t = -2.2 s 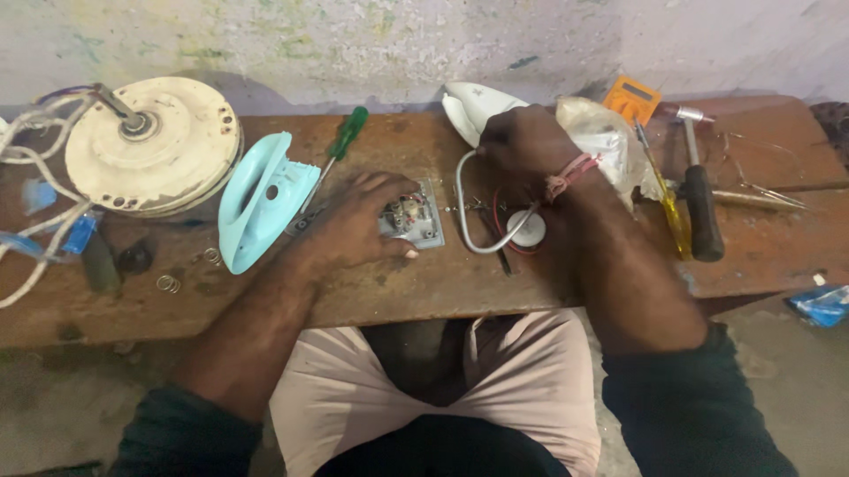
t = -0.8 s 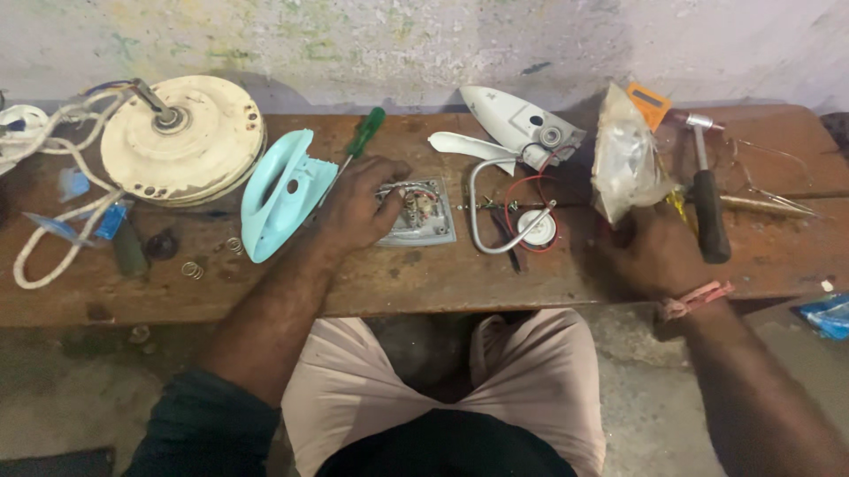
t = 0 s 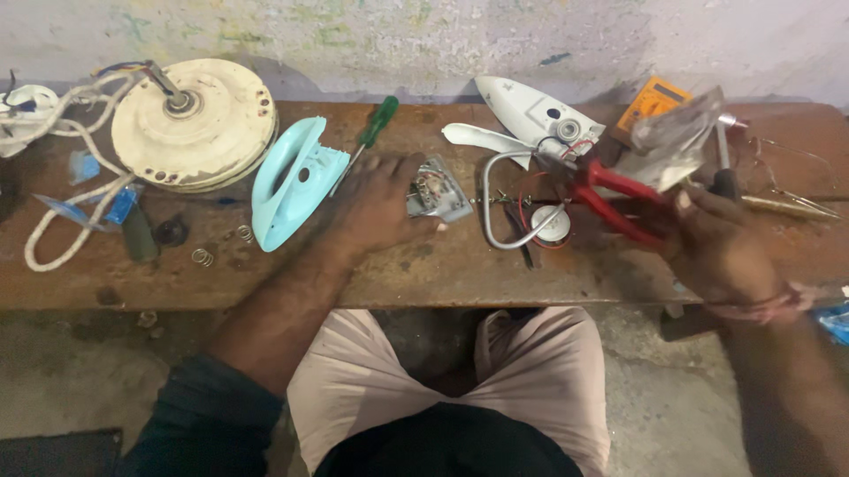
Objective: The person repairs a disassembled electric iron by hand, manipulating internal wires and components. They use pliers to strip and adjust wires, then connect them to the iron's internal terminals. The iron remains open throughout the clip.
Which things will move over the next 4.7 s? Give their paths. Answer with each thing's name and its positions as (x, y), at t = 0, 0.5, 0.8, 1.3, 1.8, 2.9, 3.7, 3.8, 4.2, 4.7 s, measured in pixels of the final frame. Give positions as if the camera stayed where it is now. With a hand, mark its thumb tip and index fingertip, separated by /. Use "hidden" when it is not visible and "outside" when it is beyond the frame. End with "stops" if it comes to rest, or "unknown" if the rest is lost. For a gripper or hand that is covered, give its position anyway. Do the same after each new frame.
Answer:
red-handled pliers: (604, 189) (561, 210) (566, 217) (498, 202) (475, 202) (465, 203) (471, 202) (473, 193) (470, 184) (468, 185)
silvery plastic bag: (674, 143) (647, 160) stops
left hand: (440, 229)/(421, 156) (444, 223)/(407, 165) (445, 215)/(401, 162) (445, 212)/(400, 163) (439, 210)/(402, 161) (434, 213)/(402, 166) (438, 222)/(403, 167) (441, 223)/(404, 163) (445, 220)/(405, 154) (442, 223)/(400, 139)
right hand: (654, 220)/(649, 207) (601, 260)/(561, 231) (557, 249)/(553, 250) (525, 235)/(523, 211) (493, 232)/(499, 210) (483, 248)/(475, 219) (493, 237)/(495, 210) (510, 236)/(498, 199) (502, 203)/(492, 166) (508, 208)/(489, 153)

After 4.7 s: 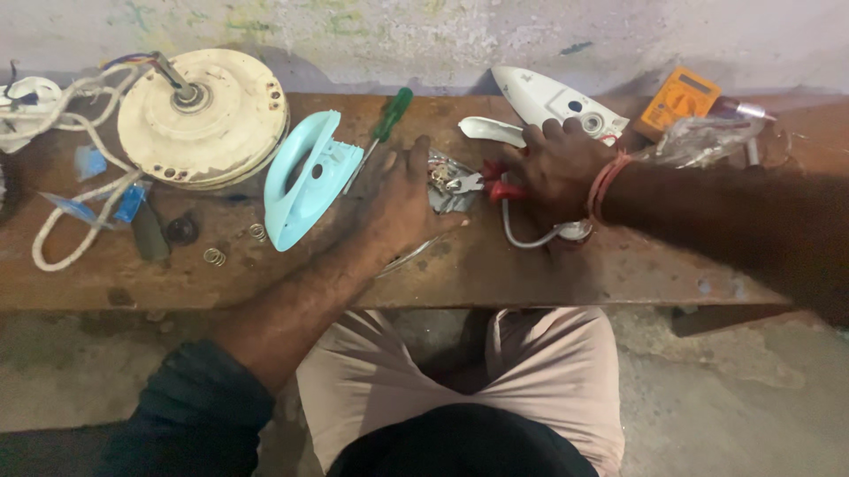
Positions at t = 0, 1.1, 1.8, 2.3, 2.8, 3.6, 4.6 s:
red-handled pliers: (491, 182) (559, 205) (664, 240) (657, 236) (679, 247) stops
bent white heating element tube: (508, 223) (508, 223) (508, 223) (508, 223) (508, 223) (489, 160) (425, 181)
metal iron soleplate: (443, 188) (448, 187) (446, 217) (445, 223) (446, 225) (437, 223) (437, 223)
left hand: (463, 221)/(421, 133) (455, 226)/(430, 126) (425, 240)/(476, 164) (434, 265)/(473, 207) (441, 263)/(473, 209) (464, 193)/(446, 105) (392, 177)/(389, 178)
right hand: (531, 205)/(512, 148) (574, 246)/(569, 193) (671, 281)/(681, 239) (669, 271)/(679, 242) (627, 278)/(626, 241) (543, 137)/(543, 117) (495, 231)/(508, 191)

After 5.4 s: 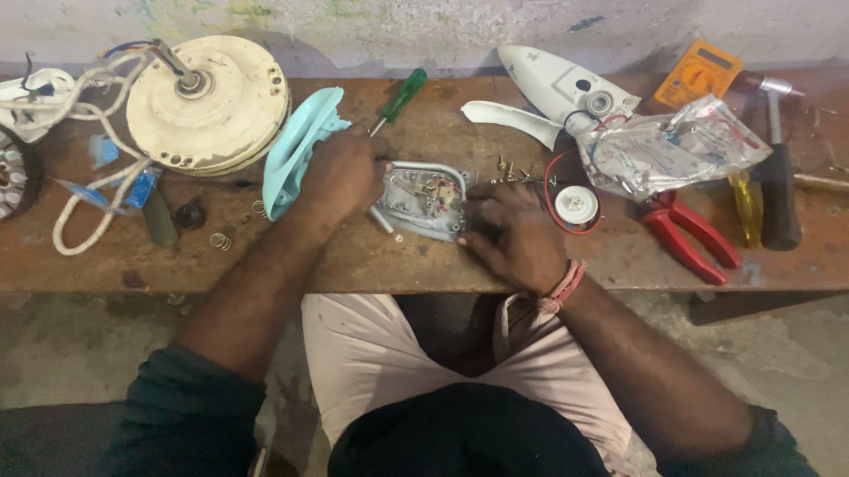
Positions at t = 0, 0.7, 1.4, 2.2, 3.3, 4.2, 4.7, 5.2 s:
bent white heating element tube: (422, 168) (437, 169) (443, 165) (440, 163) (441, 166) (426, 212) (425, 207) (427, 200)
left hand: (387, 168)/(392, 161) (421, 167)/(443, 158) (427, 165)/(443, 155) (422, 168)/(438, 161) (426, 168)/(435, 162) (437, 175)/(442, 162) (431, 172)/(438, 165) (439, 154)/(456, 149)
right hand: (467, 241)/(467, 208) (465, 236)/(474, 203) (451, 237)/(465, 193) (454, 239)/(468, 201) (465, 226)/(478, 211) (489, 204)/(496, 182) (489, 208)/(492, 183) (479, 208)/(492, 184)

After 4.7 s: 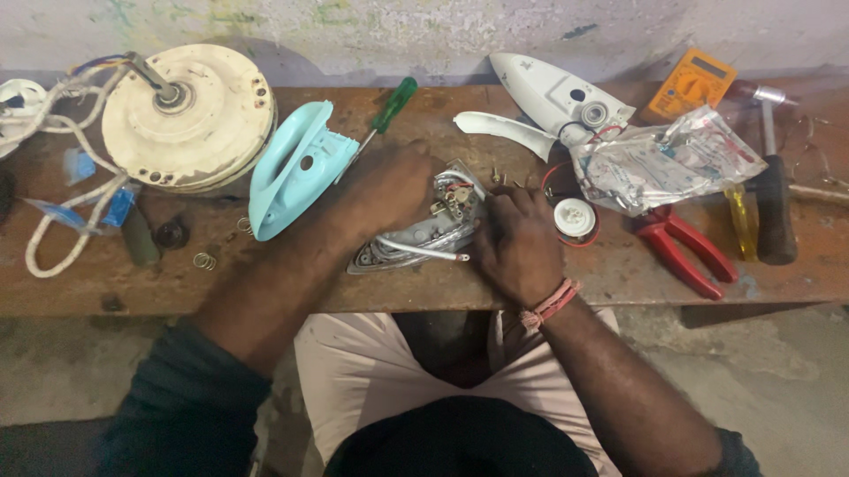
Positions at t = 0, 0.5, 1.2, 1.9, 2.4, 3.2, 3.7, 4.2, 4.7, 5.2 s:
bent white heating element tube: (419, 223) (421, 214) (418, 217) (416, 222) (414, 226) (416, 234) (421, 243) (443, 221) (441, 221) (443, 261)
left hand: (425, 187)/(431, 180) (432, 169)/(451, 163) (444, 169)/(447, 165) (423, 183)/(446, 177) (416, 199)/(454, 180) (418, 205)/(446, 175) (427, 232)/(423, 190) (434, 275)/(421, 174) stops
right hand: (485, 225)/(487, 200) (475, 225)/(487, 201) (473, 230)/(486, 207) (470, 231)/(488, 210) (469, 231)/(487, 208) (472, 232)/(487, 209) (478, 230)/(485, 202) (488, 230)/(490, 210) (481, 282)/(475, 170) (465, 288)/(440, 176)

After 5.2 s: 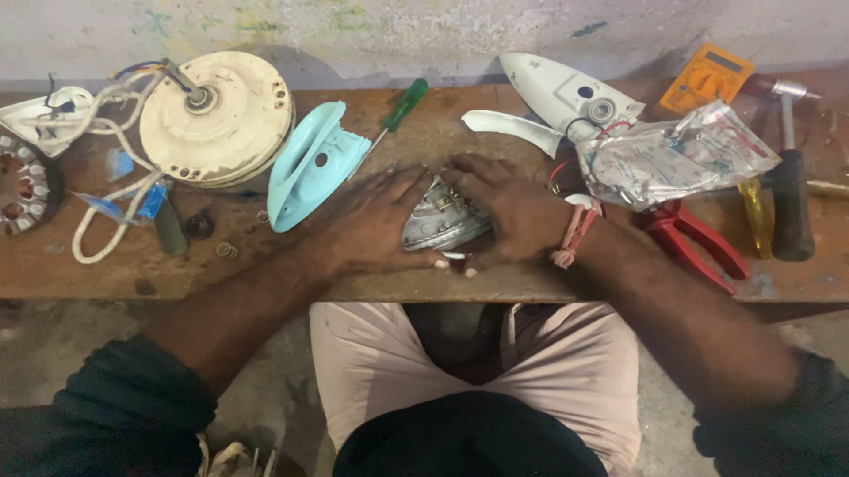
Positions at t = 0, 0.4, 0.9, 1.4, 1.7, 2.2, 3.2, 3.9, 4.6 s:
bent white heating element tube: (448, 252) (448, 249) (452, 241) (451, 232) (450, 230) (451, 229) (449, 214) (434, 216) (435, 216)
left hand: (440, 264)/(425, 169) (440, 264)/(425, 170) (442, 256)/(422, 174) (445, 250)/(426, 173) (445, 248)/(425, 173) (439, 233)/(428, 169) (442, 234)/(431, 171) (418, 202)/(429, 180) (432, 196)/(450, 170)
right hand: (469, 277)/(445, 170) (472, 268)/(435, 180) (474, 250)/(437, 175) (478, 234)/(433, 170) (478, 233)/(441, 175) (481, 234)/(436, 168) (487, 230)/(495, 160) (469, 241)/(486, 180) (476, 239)/(488, 181)

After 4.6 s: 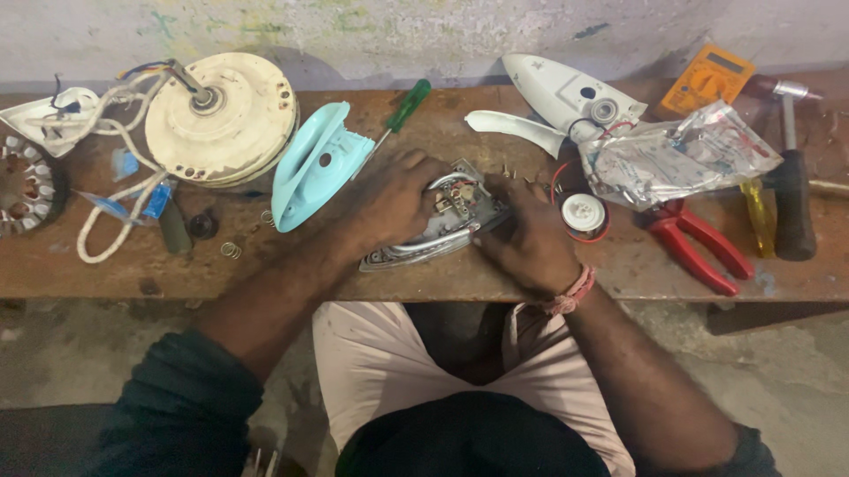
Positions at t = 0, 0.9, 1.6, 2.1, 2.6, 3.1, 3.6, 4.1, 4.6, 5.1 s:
bent white heating element tube: (438, 216) (437, 217) (440, 215) (439, 211) (478, 183) (488, 241) (470, 218) (472, 220) (469, 263) (465, 269)
left hand: (434, 196)/(453, 169) (430, 202)/(463, 169) (432, 192)/(450, 172) (431, 182)/(444, 170) (469, 176)/(469, 169) (480, 244)/(478, 266) (474, 263)/(477, 258) (473, 249)/(473, 246) (461, 187)/(476, 196) (449, 194)/(458, 207)
right hand: (479, 239)/(491, 180) (494, 197)/(490, 175) (483, 199)/(491, 176) (487, 196)/(491, 180) (504, 190)/(489, 198) (498, 227)/(501, 250) (497, 269)/(488, 261) (499, 253)/(508, 253) (505, 188)/(485, 164) (482, 197)/(475, 183)

